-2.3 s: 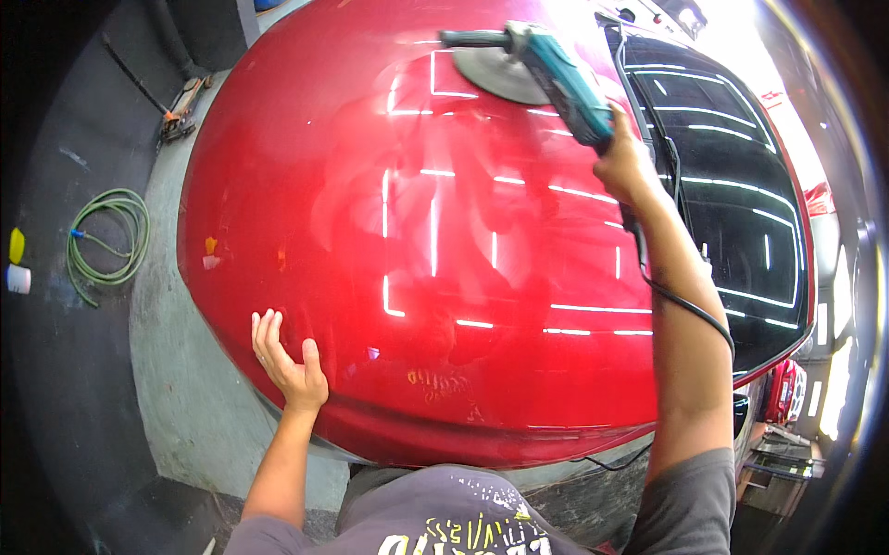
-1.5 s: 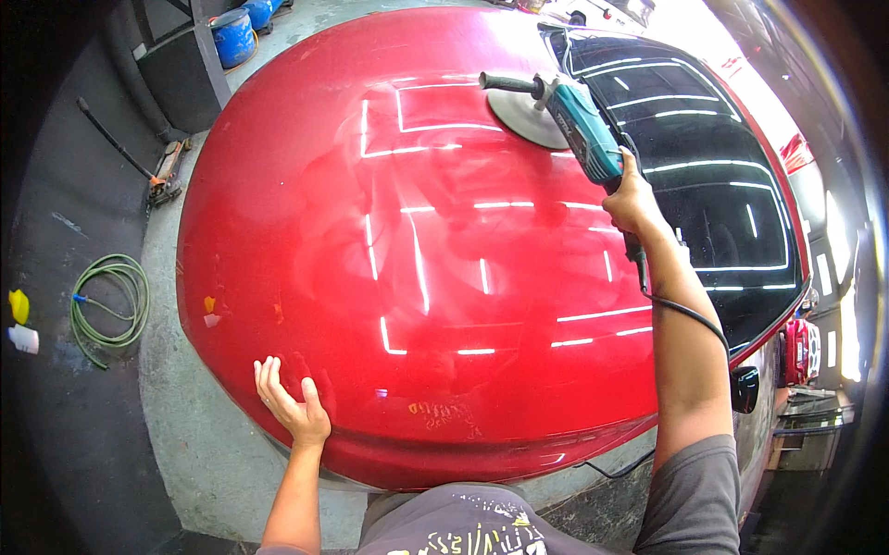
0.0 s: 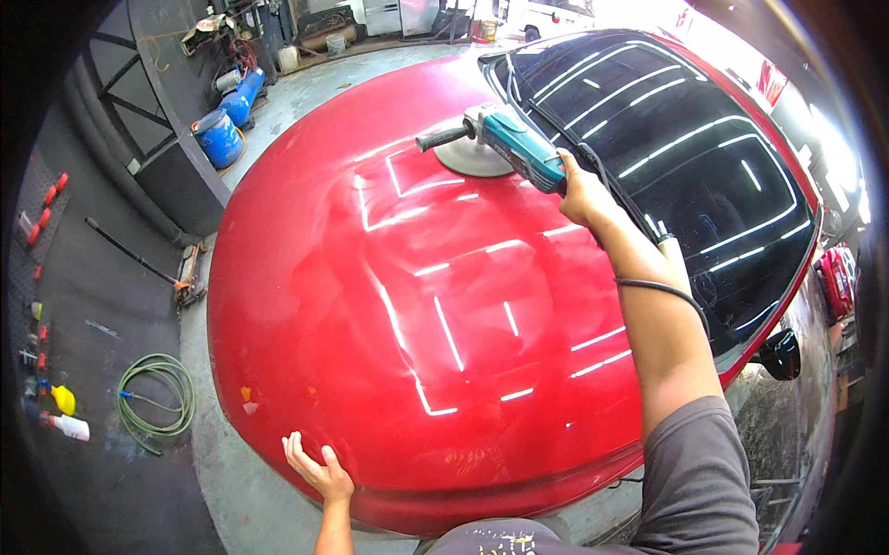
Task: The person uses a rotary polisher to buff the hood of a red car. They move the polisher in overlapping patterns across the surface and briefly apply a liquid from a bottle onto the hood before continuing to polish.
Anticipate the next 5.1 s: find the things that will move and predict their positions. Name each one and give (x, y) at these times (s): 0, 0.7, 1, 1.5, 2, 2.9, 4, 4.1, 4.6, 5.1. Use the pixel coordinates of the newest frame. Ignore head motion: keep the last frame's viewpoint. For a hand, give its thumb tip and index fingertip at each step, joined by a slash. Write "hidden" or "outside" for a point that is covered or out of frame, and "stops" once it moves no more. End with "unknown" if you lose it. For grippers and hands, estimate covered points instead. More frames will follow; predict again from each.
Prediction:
teal rotary polisher: (508, 139) (569, 257) (581, 266) (537, 159) (515, 157) (446, 298) (416, 425) (449, 429) (644, 387) (623, 249)
left hand: (325, 447)/(296, 434) (328, 445)/(300, 432) (328, 445)/(300, 432) (328, 448)/(297, 435) (326, 449)/(296, 436) (458, 374)/(455, 363) (398, 431)/(446, 402) (430, 438)/(476, 410) (647, 399)/(653, 391) (606, 241)/(620, 257)
right hand: (570, 199)/(563, 150) (640, 349)/(641, 286) (649, 367)/(654, 303) (603, 223)/(600, 170) (591, 218)/(577, 166) (540, 385)/(532, 320) (488, 529)/(499, 461) (499, 535)/(519, 467) (642, 508)/(674, 440) (659, 382)/(660, 305)

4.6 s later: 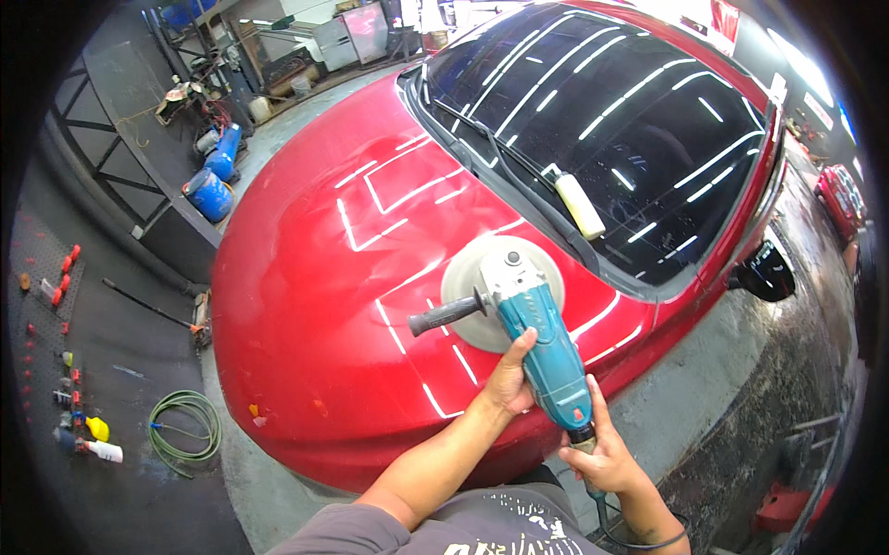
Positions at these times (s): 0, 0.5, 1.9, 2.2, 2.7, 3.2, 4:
teal rotary polisher: (532, 319) (477, 196) (508, 230) (507, 242) (424, 147) (409, 143) (593, 341)
left hand: (529, 328)/(560, 327) (462, 194)/(497, 206) (496, 235)/(535, 253) (495, 247)/(534, 261) (406, 135)/(439, 145) (388, 131)/(421, 138) (597, 353)/(615, 362)
right hand: (562, 456)/(595, 376) (533, 308)/(538, 237) (548, 374)/(571, 291) (547, 388)/(567, 309) (440, 211)/(461, 173) (421, 198)/(439, 163) (586, 502)/(631, 429)

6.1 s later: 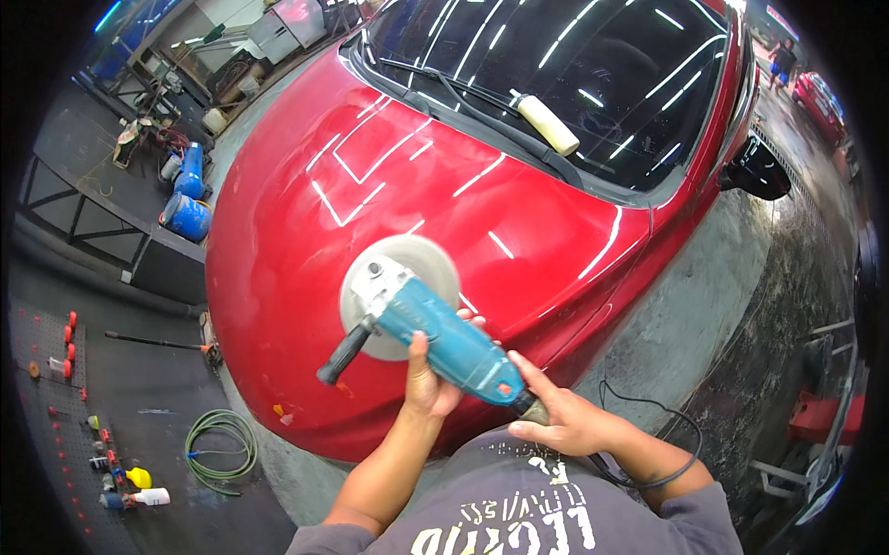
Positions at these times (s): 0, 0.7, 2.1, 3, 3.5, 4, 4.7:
teal rotary polisher: (418, 318) (472, 270) (496, 250) (374, 266) (495, 187) (412, 254) (379, 221)
left hand: (416, 334)/(461, 311) (472, 286)/(505, 263) (497, 255)/(529, 260) (355, 274)/(401, 263) (481, 185)/(526, 207) (402, 257)/(449, 259) (363, 229)/(410, 224)
right hand: (514, 432)/(519, 349) (551, 398)/(563, 313) (562, 401)/(576, 318) (450, 381)/(454, 304) (551, 334)/(566, 264) (496, 386)/(499, 310) (452, 339)/(455, 266)

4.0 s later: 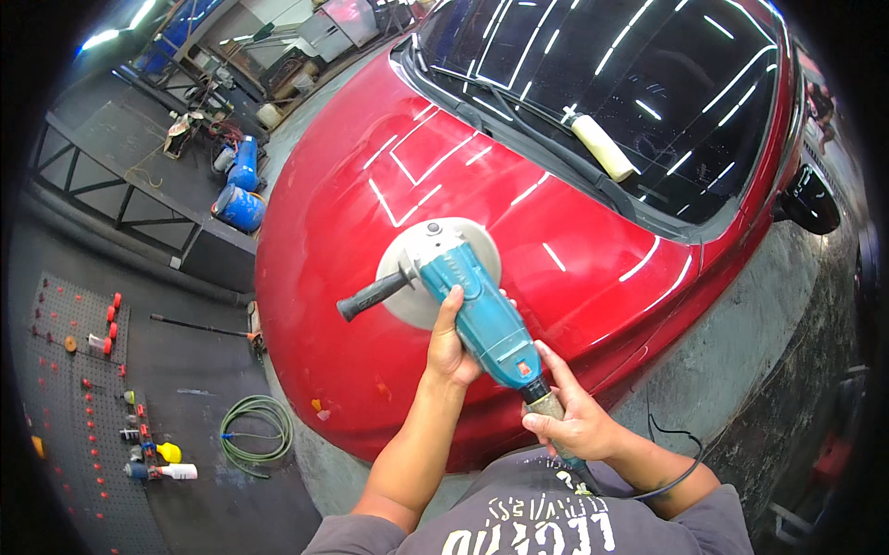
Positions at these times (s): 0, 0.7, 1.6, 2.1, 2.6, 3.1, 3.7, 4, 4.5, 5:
teal rotary polisher: (458, 283) (427, 247) (398, 282) (475, 254) (488, 218) (503, 288) (453, 340) (422, 375) (669, 319) (573, 383)
left hand: (448, 284)/(495, 287) (411, 251)/(459, 248) (380, 282)/(425, 277) (464, 259)/(517, 257) (469, 221)/(518, 226) (487, 291)/(540, 292) (390, 348)/(375, 337) (384, 390)/(370, 387) (594, 321)/(582, 292) (497, 401)/(482, 381)
right hand: (524, 423)/(539, 345) (489, 373)/(500, 297) (451, 396)/(461, 325) (539, 394)/(556, 312) (537, 360)/(556, 283) (538, 448)/(573, 357) (512, 480)/(529, 397) (513, 479)/(509, 409) (686, 449)/(719, 398) (620, 497)/(650, 442)

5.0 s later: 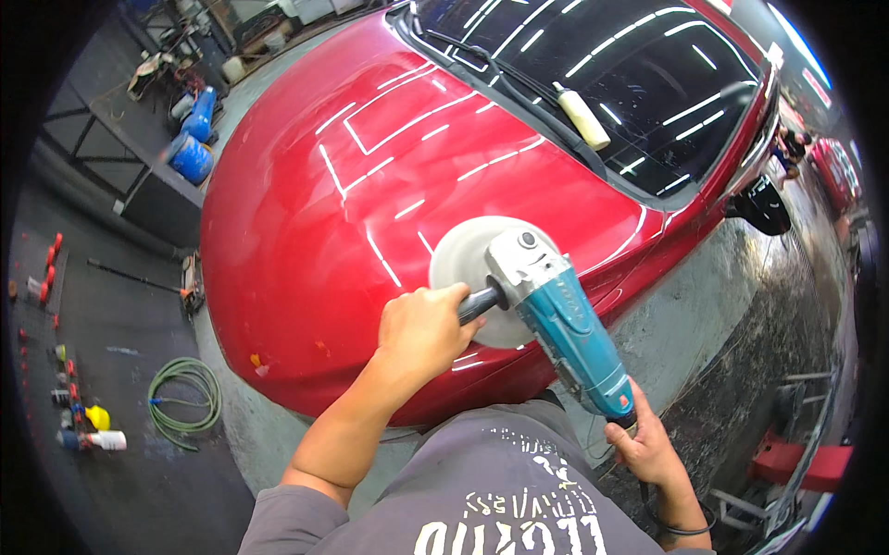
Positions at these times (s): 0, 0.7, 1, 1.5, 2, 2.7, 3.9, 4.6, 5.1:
teal rotary polisher: (556, 308) (536, 351) (679, 290) (640, 309) (682, 282) (675, 253) (476, 306) (566, 312) (412, 368)
left hand: (480, 323)/(462, 302) (469, 377)/(455, 351) (623, 284)/(618, 263) (572, 325)/(563, 294) (627, 286)/(620, 264) (617, 256)/(609, 236) (405, 306)/(395, 292) (504, 302)/(481, 282) (359, 383)/(348, 375)
right hand: (605, 430)/(625, 378) (592, 454)/(618, 396) (694, 395)/(724, 348) (668, 421)/(698, 362) (707, 390)/(730, 337) (709, 358)/(726, 304) (535, 438)/(558, 353) (584, 445)/(622, 372) (500, 475)/(506, 399)

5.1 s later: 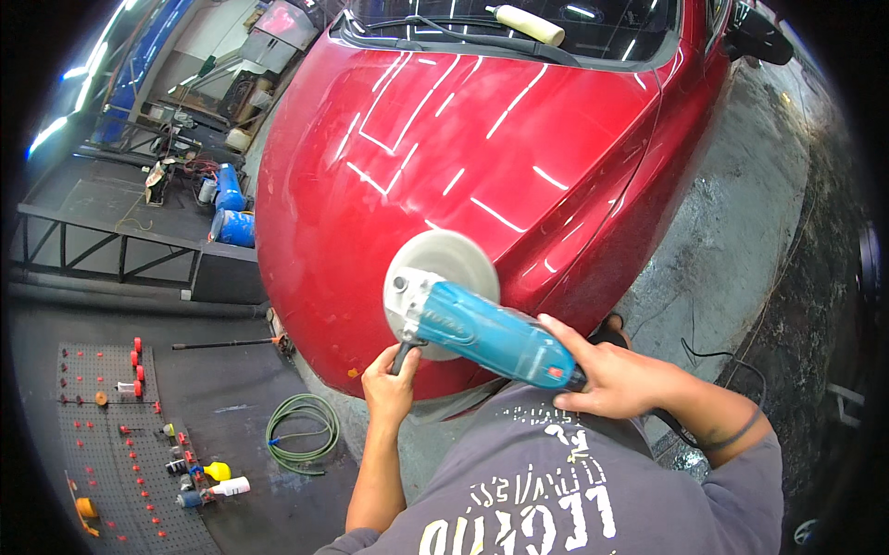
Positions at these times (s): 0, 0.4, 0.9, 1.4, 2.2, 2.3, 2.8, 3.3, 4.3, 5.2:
teal rotary polisher: (453, 319) (406, 302) (569, 139) (487, 198) (390, 333) (407, 327) (574, 241) (455, 346) (493, 151) (373, 244)
left hand: (416, 352)/(409, 349) (365, 328)/(367, 331) (495, 148)/(479, 150) (426, 226)/(419, 228) (373, 368)/(375, 364) (385, 364)/(385, 360) (513, 287)/(500, 272) (423, 392)/(414, 382) (512, 235)/(516, 237) (360, 258)/(403, 221)
right hand: (563, 409)/(555, 322) (480, 362)/(486, 300) (659, 223)/(652, 197) (581, 265)/(586, 233) (462, 361)/(468, 313) (485, 360)/(489, 308) (673, 348)/(672, 257) (563, 395)/(529, 316) (563, 271)/(571, 208) (461, 325)/(453, 238)

